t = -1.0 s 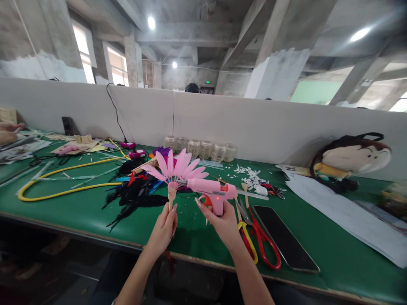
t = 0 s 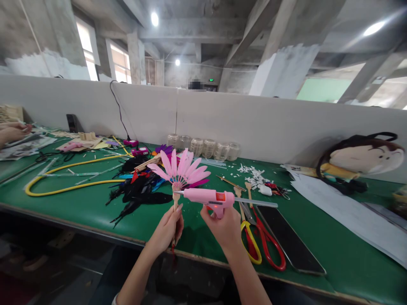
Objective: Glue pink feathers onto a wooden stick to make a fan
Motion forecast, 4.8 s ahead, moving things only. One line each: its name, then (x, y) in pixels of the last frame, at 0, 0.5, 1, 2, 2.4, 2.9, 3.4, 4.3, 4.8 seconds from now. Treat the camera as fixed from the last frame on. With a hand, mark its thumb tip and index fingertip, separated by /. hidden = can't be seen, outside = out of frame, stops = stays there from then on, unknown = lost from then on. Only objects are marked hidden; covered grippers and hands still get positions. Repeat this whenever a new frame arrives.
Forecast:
pink feather fan with wooden handle: (178, 181) (180, 183) (181, 183) (180, 184) (180, 183) (179, 183) (179, 183) (168, 180) (183, 185)
pink hot glue gun: (212, 199) (215, 197) (212, 197) (211, 197) (211, 197) (211, 197) (209, 202) (219, 190) (216, 193)
left hand: (182, 205)/(182, 223) (182, 207)/(183, 225) (182, 207)/(183, 225) (182, 207)/(183, 225) (181, 207)/(182, 226) (181, 207)/(182, 226) (181, 206)/(181, 225) (173, 201)/(169, 218) (182, 208)/(179, 225)

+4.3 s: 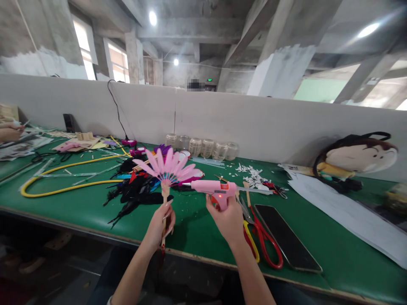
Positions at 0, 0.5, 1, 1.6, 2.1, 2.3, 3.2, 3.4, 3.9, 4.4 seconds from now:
pink feather fan with wooden handle: (166, 180) (182, 185) (179, 184) (176, 182) (159, 180) (159, 180) (181, 171) (183, 162) (215, 161) (211, 160)
pink hot glue gun: (217, 190) (214, 193) (208, 196) (204, 201) (232, 184) (239, 187) (229, 197) (235, 198) stops
left hand: (171, 201)/(168, 218) (181, 207)/(177, 225) (179, 207)/(177, 224) (178, 206)/(173, 220) (165, 200)/(162, 216) (165, 200)/(162, 216) (186, 191)/(191, 207) (192, 182)/(202, 191) (190, 169)/(194, 173) (184, 175)/(185, 173)
right hand: (208, 197)/(216, 194) (207, 199)/(213, 198) (207, 201)/(214, 199) (205, 204)/(208, 199) (224, 194)/(233, 190) (232, 195)/(240, 195) (221, 195)/(225, 194) (196, 220)/(191, 208) (206, 205)/(205, 215) (204, 206)/(204, 216)

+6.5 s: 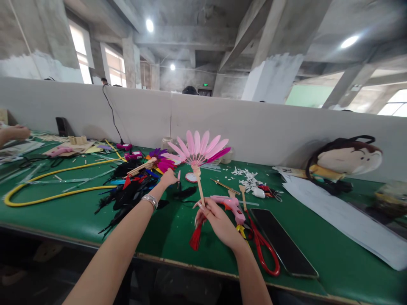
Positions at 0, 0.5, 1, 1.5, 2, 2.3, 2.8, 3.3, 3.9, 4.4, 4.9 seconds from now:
pink feather fan with wooden handle: (195, 163) (211, 157) (196, 163) (183, 167) (179, 169) (178, 171) (177, 171) (176, 172) (171, 174) (169, 177) (168, 178)
single pink feather: hidden (172, 160) (173, 201) (168, 207) (137, 196) (135, 181) (138, 178) (139, 181) (136, 183) (131, 191) (129, 192)
left hand: (177, 174)/(175, 172) (175, 165)/(176, 161) (179, 207)/(179, 202) (179, 214)/(179, 216) (153, 193)/(155, 194) (153, 176)/(154, 177) (156, 173)/(155, 171) (157, 176)/(157, 174) (160, 174)/(158, 181) (156, 173)/(159, 188) (156, 176)/(158, 191)
right hand: (199, 205)/(198, 207) (204, 197)/(204, 204) (182, 219)/(195, 219) (180, 220)/(188, 224) (193, 209)/(192, 227) (192, 209)/(192, 227) (192, 210)/(193, 227) (191, 211)/(191, 226) (190, 212)/(192, 230) (188, 214)/(191, 231) (187, 216)/(192, 230)

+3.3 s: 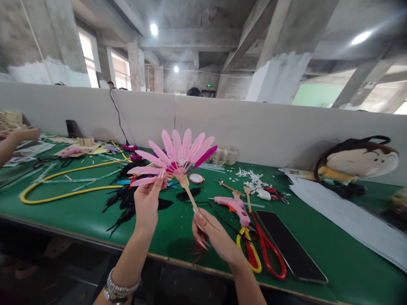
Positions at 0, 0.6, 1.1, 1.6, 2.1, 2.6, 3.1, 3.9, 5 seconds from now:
pink feather fan with wooden handle: (181, 173) (176, 175) (174, 177) (173, 179) (173, 178) (172, 179) (173, 179) (171, 181) (165, 189)
single pink feather: (146, 181) (143, 183) (138, 191) (135, 191) (137, 191) (136, 195) (135, 191) (142, 192) hidden
left hand: (163, 176)/(162, 175) (165, 175)/(164, 182) (162, 174)/(164, 189) (162, 176)/(164, 191) (166, 181)/(166, 192) (166, 183)/(166, 190) (158, 177)/(162, 188) (134, 175)/(138, 163) (167, 187)/(173, 181)
right hand: (196, 212)/(196, 227) (195, 212)/(197, 230) (193, 215)/(196, 231) (192, 216)/(197, 231) (191, 216)/(196, 230) (188, 219)/(190, 230) (191, 216)/(196, 231) (191, 217)/(197, 231) (189, 211)/(191, 219)

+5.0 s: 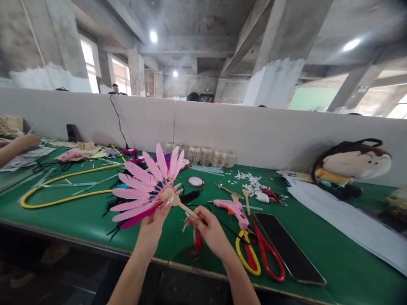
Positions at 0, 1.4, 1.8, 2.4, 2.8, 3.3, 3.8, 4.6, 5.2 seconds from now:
pink feather fan with wooden handle: (165, 192) (188, 198) (187, 196) (182, 195) (186, 198) stops
pink hot glue gun: (232, 208) (232, 208) (232, 208) (244, 186) (208, 190) stops
left hand: (167, 190)/(173, 184) (189, 230)/(188, 227) (188, 229)/(188, 226) (186, 223)/(186, 221) (186, 229)/(186, 225) stops

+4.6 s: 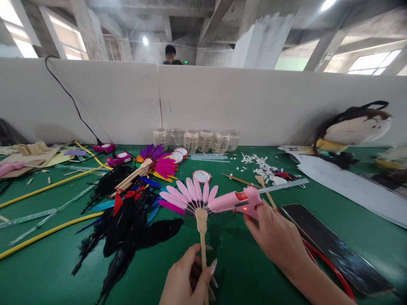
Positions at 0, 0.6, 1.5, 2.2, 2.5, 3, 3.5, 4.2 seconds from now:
pink feather fan with wooden handle: (201, 210) (201, 210) (190, 206) (186, 208) stops
pink hot glue gun: (238, 202) (239, 202) (269, 182) (251, 196) (253, 195) (257, 193) stops
left hand: (214, 263)/(211, 251) (214, 265)/(210, 252) (205, 255)/(201, 244) (203, 253)/(198, 242) (204, 252)/(195, 239) stops
right hand: (250, 211)/(249, 209) (250, 211)/(250, 208) (259, 192)/(267, 199) (249, 194)/(263, 192) (211, 176)/(216, 179) (199, 176)/(199, 178) (197, 176)/(198, 179) (197, 177)/(196, 179)

